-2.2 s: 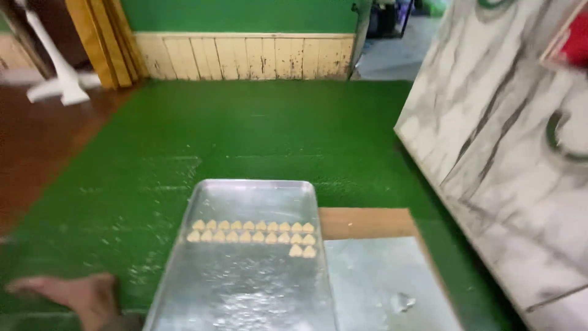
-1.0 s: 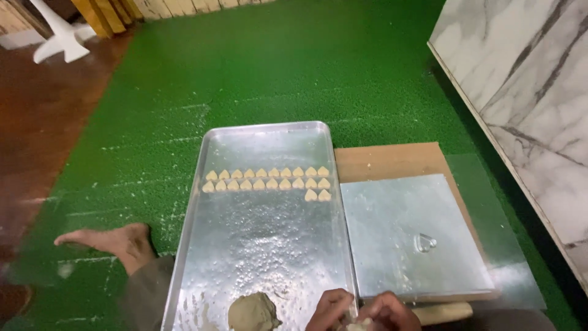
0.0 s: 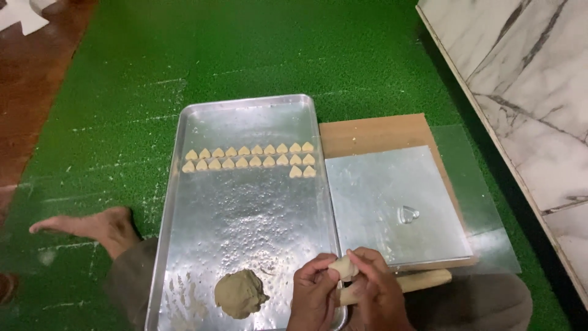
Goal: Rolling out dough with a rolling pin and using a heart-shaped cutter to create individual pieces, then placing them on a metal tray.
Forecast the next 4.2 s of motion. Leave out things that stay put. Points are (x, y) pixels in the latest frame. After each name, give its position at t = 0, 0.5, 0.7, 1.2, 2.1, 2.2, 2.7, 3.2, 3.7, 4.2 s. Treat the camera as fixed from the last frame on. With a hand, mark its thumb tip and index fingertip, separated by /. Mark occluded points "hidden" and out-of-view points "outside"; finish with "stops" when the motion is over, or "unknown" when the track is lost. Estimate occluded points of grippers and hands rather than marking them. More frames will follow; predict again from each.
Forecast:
small piece of pale dough: (344, 268) (348, 288) (352, 281) (346, 285) (356, 303) (360, 300) (348, 284) (346, 289) (344, 292) (342, 283)
left hand: (335, 277)/(334, 268) (335, 287)/(344, 284) (344, 290)/(341, 280) (338, 291)/(343, 283) (346, 299)/(344, 305) (347, 299)/(348, 284) (342, 294)/(344, 284) (344, 299)/(347, 281) (348, 304)/(344, 292) (333, 286)/(343, 285)
right hand: (352, 288)/(347, 262) (364, 293)/(362, 282) (367, 279)/(355, 272) (363, 286)/(354, 278) (359, 310)/(357, 294) (366, 300)/(366, 289) (358, 295)/(348, 277) (357, 292)/(346, 285) (360, 289)/(350, 289) (359, 284)/(356, 269)

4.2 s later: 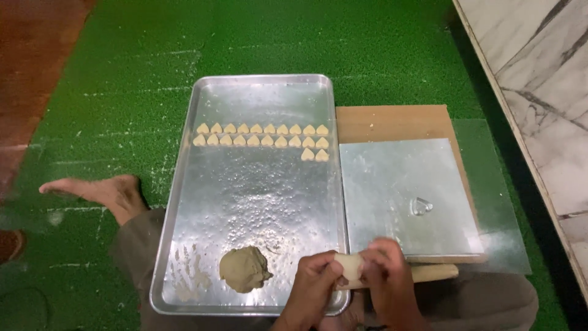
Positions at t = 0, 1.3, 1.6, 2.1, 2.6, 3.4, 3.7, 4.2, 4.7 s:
small piece of pale dough: (349, 267) (355, 259) (355, 259) (363, 248) (393, 234) (382, 224) (379, 231) (373, 240) (377, 247)
heart-shaped dough cutout: (295, 142) (295, 142) (295, 142) (295, 142) (295, 142) (344, 187) hidden hidden hidden
left hand: (340, 269)/(350, 269) (352, 260)/(348, 269) (354, 267)/(348, 256) (356, 255)/(354, 239) (293, 146)/(291, 140) (337, 194)/(339, 191) (371, 241)/(375, 227) (365, 242)/(367, 237) (363, 248)/(370, 244)
right hand: (366, 269)/(363, 255) (370, 265)/(357, 253) (364, 272)/(360, 254) (373, 262)/(362, 245) (402, 244)/(394, 234) (392, 234)/(387, 216) (383, 246)/(383, 235) (384, 239)/(376, 235) (381, 250)/(387, 238)

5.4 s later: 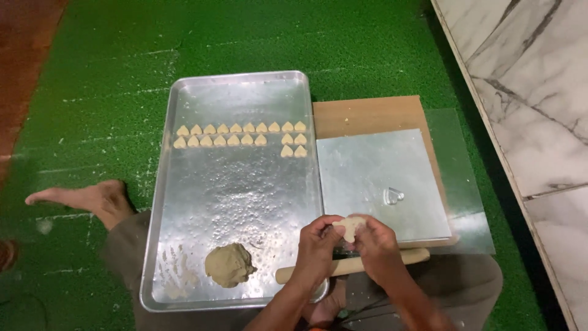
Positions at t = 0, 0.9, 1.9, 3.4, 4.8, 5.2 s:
small piece of pale dough: (350, 227) (375, 204) (374, 204) (372, 205) (371, 205) (370, 213)
heart-shaped dough cutout: (300, 152) (300, 152) (272, 138) hidden hidden (273, 137)
left hand: (342, 233)/(346, 223) (287, 163)/(283, 152) (270, 143)/(269, 134) (279, 152)/(278, 136) (276, 145)/(276, 135) (311, 194)/(312, 189)
right hand: (359, 232)/(352, 219) (375, 214)/(377, 197) (371, 213)/(377, 198) (370, 215)/(374, 199) (369, 213)/(378, 197) (372, 218)/(369, 208)

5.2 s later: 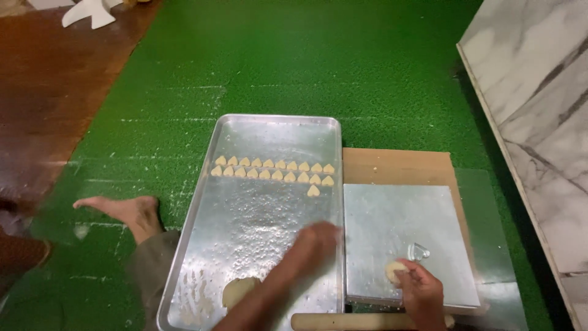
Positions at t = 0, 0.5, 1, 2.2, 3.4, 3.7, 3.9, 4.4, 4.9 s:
small piece of pale dough: (396, 271) (370, 283) (378, 286) (377, 288) (367, 297) (363, 308) (370, 293) (378, 291) (373, 295)
left hand: (339, 244)/(341, 239) (368, 285)/(373, 275) (369, 287)/(377, 282) (363, 290)/(370, 277) (359, 300)/(365, 295) (358, 294)/(367, 306) (354, 277)/(370, 289) (373, 295)/(375, 292) (363, 282)/(372, 296)
right hand: (398, 277)/(395, 265) (373, 299)/(371, 277) (391, 282)/(385, 279) (383, 293)/(380, 283) (378, 310)/(368, 291) (366, 321)/(364, 288) (374, 309)/(373, 289) (388, 292)/(376, 285) (369, 313)/(366, 306)

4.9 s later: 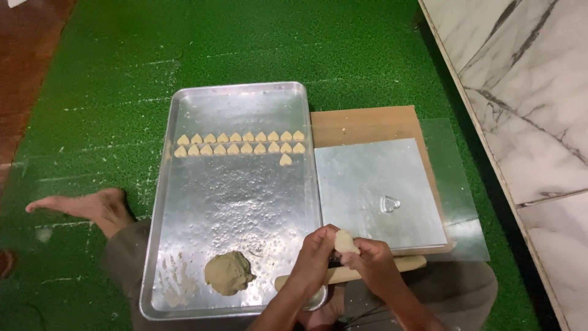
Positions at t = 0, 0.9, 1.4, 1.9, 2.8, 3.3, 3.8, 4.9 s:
small piece of pale dough: (345, 243) (342, 235) (352, 241) (345, 237) (349, 239) (351, 230) (349, 231) (355, 237)
left hand: (335, 232)/(345, 243) (338, 243)/(341, 229) (340, 243)/(343, 237) (337, 240)/(343, 234) (338, 240)/(347, 233) (342, 236)/(347, 228) (343, 237)/(347, 228) (346, 234)/(349, 232)
right hand: (344, 260)/(342, 254) (345, 254)/(343, 225) (361, 238)/(356, 231) (355, 250)/(351, 232) (358, 252)/(354, 232) (350, 247)/(353, 222) (355, 249)/(351, 224) (357, 247)/(357, 235)

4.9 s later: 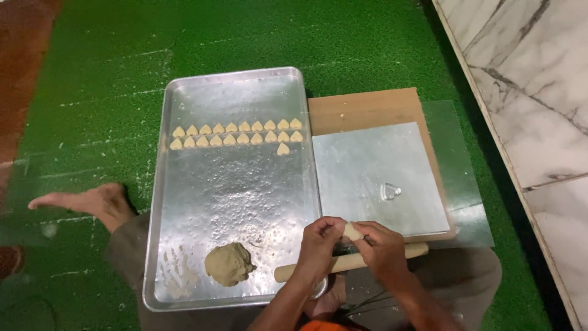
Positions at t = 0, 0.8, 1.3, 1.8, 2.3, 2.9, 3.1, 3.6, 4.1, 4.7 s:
small piece of pale dough: (352, 232) (349, 227) (346, 222) (348, 226) (354, 226) (351, 225) (351, 222) (355, 208) (353, 213) (353, 213)
metal heart-shaped cutter: (390, 191) (390, 191) (390, 191) (390, 191) (390, 191) (390, 191) (390, 191) (400, 188) (410, 194) (410, 194)
wooden rolling pin: (352, 261) (352, 261) (352, 261) (352, 261) (352, 261) (352, 261) (352, 261) (352, 261) (361, 263) (336, 240)
left hand: (342, 229)/(345, 228) (340, 227)/(347, 224) (339, 223)/(344, 216) (342, 221)/(347, 225) (345, 223)/(353, 222) (354, 222)/(359, 215) (361, 225)/(358, 205) (355, 206)/(357, 201) (326, 280)/(324, 255) (292, 246)/(294, 231)
right hand: (354, 242)/(353, 230) (359, 227)/(353, 224) (350, 237)/(352, 221) (356, 237)/(350, 223) (359, 241)/(358, 227) (361, 234)/(357, 222) (364, 228)/(365, 213) (395, 195)/(397, 190) (414, 214)/(415, 208) (385, 253)/(387, 233)

